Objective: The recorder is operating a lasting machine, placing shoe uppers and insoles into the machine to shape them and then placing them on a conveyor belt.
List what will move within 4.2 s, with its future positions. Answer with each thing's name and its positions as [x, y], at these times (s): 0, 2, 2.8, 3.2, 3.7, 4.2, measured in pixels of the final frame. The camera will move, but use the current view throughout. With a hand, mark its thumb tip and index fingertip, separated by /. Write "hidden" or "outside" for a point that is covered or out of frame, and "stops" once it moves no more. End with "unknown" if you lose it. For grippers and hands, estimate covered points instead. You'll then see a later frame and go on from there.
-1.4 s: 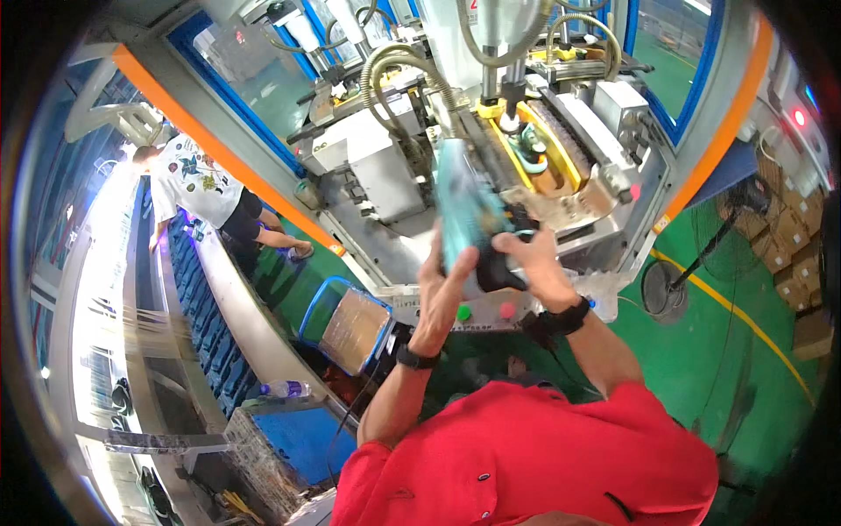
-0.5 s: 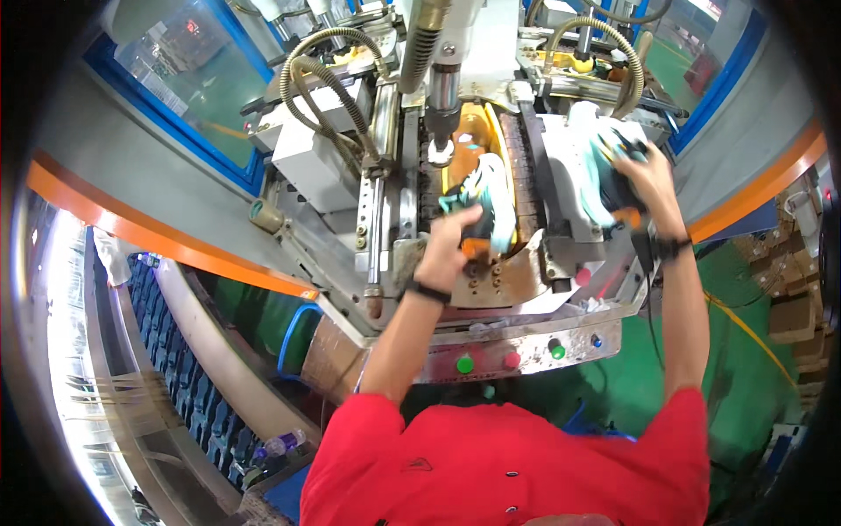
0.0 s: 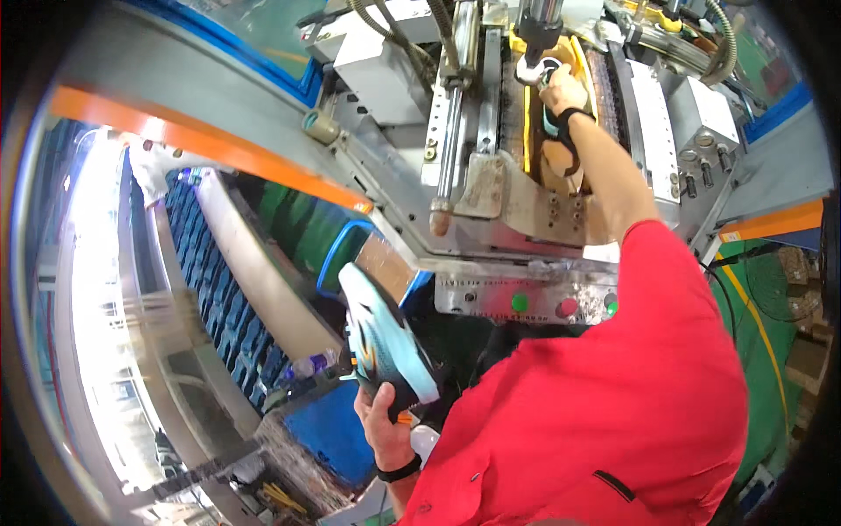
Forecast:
teal and black sneaker: [385, 342] [438, 500] [433, 513] stops
teal and black sneaker: hidden hidden outside [405, 418] [688, 227] [729, 208]
teal and black sneaker: hidden hidden hidden hidden [621, 119] [549, 92]
left hand: [389, 389]/[381, 362] [442, 488]/[447, 497] [344, 524]/[337, 498] [370, 440]/[389, 399] [616, 164]/[589, 151] [555, 114]/[528, 97]
right hand: [549, 86]/[563, 75] outside outside [427, 398]/[395, 324] [698, 247]/[705, 219] [744, 223]/[757, 204]

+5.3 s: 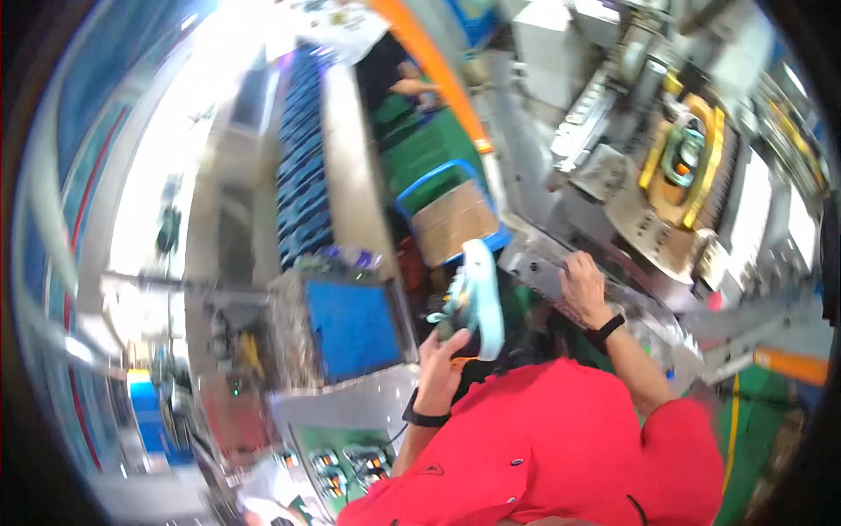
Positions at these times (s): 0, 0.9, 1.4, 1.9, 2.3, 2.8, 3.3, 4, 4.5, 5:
teal and black sneaker: [470, 302] [358, 436] [317, 447] stops
teal and black sneaker: hidden [179, 410] [184, 414] [191, 420] [149, 410] [420, 343] [716, 289] [790, 253] [681, 151] [684, 155]
teal and black sneaker: hidden hidden hidden hidden hidden hidden [730, 184] [690, 161] [506, 225] [468, 328]
left hand: [463, 333]/[460, 319] [367, 433]/[370, 432] [320, 444]/[323, 446] [347, 432]/[348, 425] [293, 415]/[306, 407] [380, 350]/[420, 326] [681, 241]/[670, 209] [683, 166]/[679, 165] [470, 281]/[471, 257] [472, 346]/[475, 333]
right hand: [565, 270]/[567, 263] [273, 280]/[257, 283] [172, 383]/[173, 402] [195, 404]/[179, 410] [123, 406]/[110, 378] [433, 274]/[442, 233] [718, 310]/[735, 291] [798, 258]/[809, 252] [684, 135]/[700, 135] [567, 263]/[566, 258]

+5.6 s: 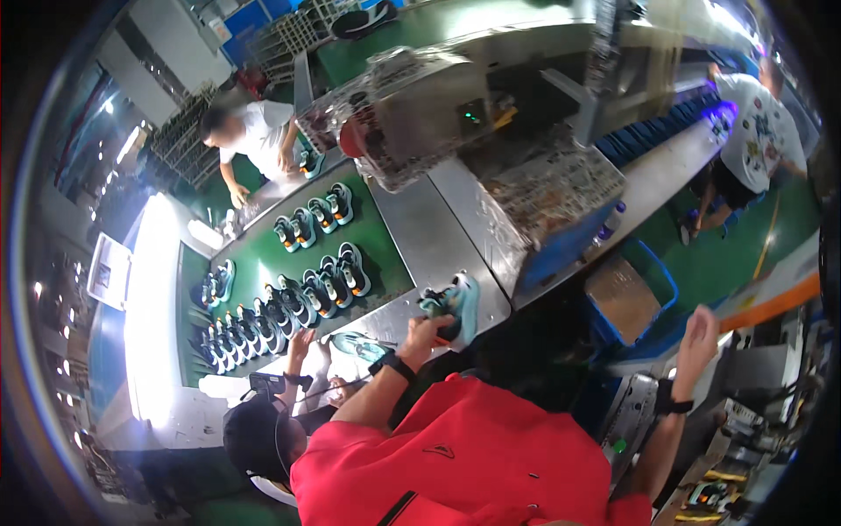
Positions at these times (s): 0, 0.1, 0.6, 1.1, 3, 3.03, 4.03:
teal and black sneaker: [451, 309] [423, 283] [352, 202] [342, 188] hidden hidden hidden
teal and black sneaker: hidden hidden hidden hidden outside outside [693, 487]
teal and black sneaker: hidden hidden hidden hidden [715, 507] [717, 502] [711, 366]
left hand: [450, 319]/[447, 318] [426, 287]/[426, 291] [365, 212]/[357, 216] [364, 205]/[347, 206] [691, 506]/[699, 487] [691, 503]/[702, 483] [687, 358]/[687, 347]
right hand: [695, 317]/[700, 309] [695, 230]/[698, 216] [377, 6]/[359, 1] [361, 28]/[369, 13] outside outside [707, 488]/[712, 500]

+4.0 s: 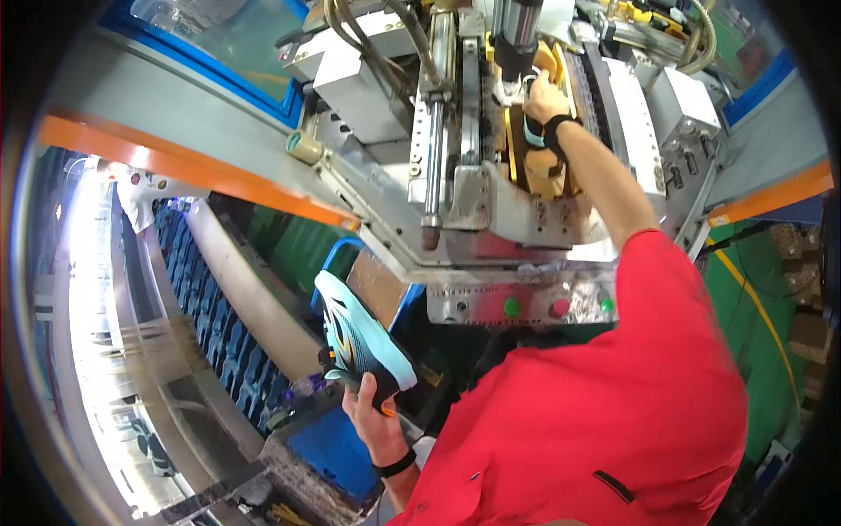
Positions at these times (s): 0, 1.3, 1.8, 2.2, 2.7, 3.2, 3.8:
teal and black sneaker: [536, 112] [562, 107] hidden hidden hidden hidden hidden
teal and black sneaker: [361, 342] [438, 372] [436, 457] [445, 502] [439, 518] [434, 525] outside
left hand: [369, 375]/[361, 357] [430, 390]/[428, 381] [455, 444]/[446, 435] [449, 486]/[452, 483] [447, 499]/[455, 509] [443, 501]/[451, 511] outside/[386, 519]
right hand: [532, 97]/[546, 73] outside unknown

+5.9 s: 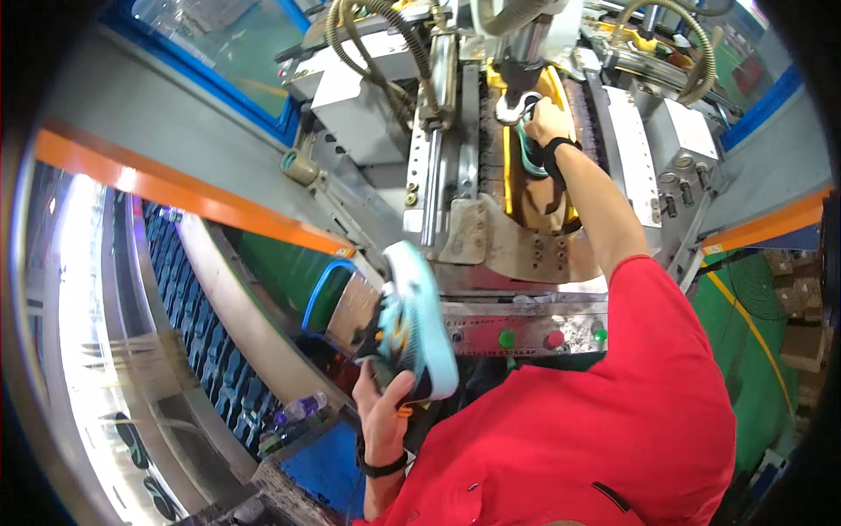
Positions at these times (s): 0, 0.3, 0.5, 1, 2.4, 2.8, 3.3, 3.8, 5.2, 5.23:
teal and black sneaker: [410, 326] [378, 397] [408, 404] [429, 448] outside stops
teal and black sneaker: hidden hidden hidden hidden hidden outside outside [328, 477] [539, 133] [536, 136]
teal and black sneaker: hidden hidden hidden hidden hidden hidden hidden [609, 484] [421, 324] [401, 340]
left hand: [409, 371]/[392, 343] [384, 427]/[373, 411] [407, 429]/[400, 418] [437, 468]/[424, 457] outside [404, 524]/[409, 520] outside [332, 509]/[327, 469] [422, 368]/[414, 339] [403, 386]/[393, 357]
right hand: [531, 115]/[543, 106] [518, 174]/[523, 158] [484, 313]/[484, 307] [473, 317]/[472, 310] outside outside unknown

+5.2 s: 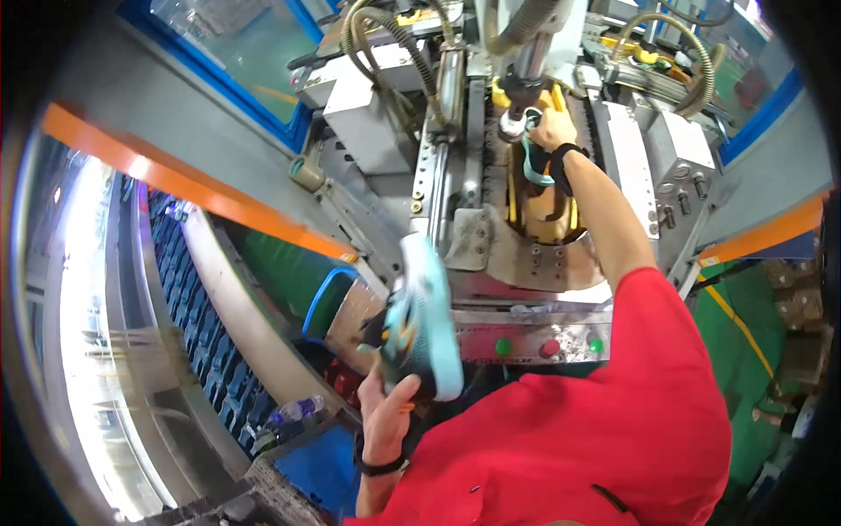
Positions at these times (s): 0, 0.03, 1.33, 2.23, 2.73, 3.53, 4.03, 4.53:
teal and black sneaker: [418, 322] [399, 337] outside outside hidden hidden hidden hidden
teal and black sneaker: hidden hidden outside outside outside [587, 306] [702, 273] [602, 141]
teal and black sneaker: hidden hidden hidden hidden hidden [672, 200] [548, 137] [543, 233]
left hand: [419, 370]/[412, 343] [400, 388]/[390, 360] [425, 521]/[431, 521] outside outside [589, 330]/[547, 271] [565, 163]/[528, 142] [524, 253]/[524, 242]
right hand: [534, 132]/[546, 121] [530, 135]/[541, 124] [262, 417]/[257, 414] outside outside [602, 324]/[608, 275] [715, 295]/[731, 271] [604, 123]/[619, 115]

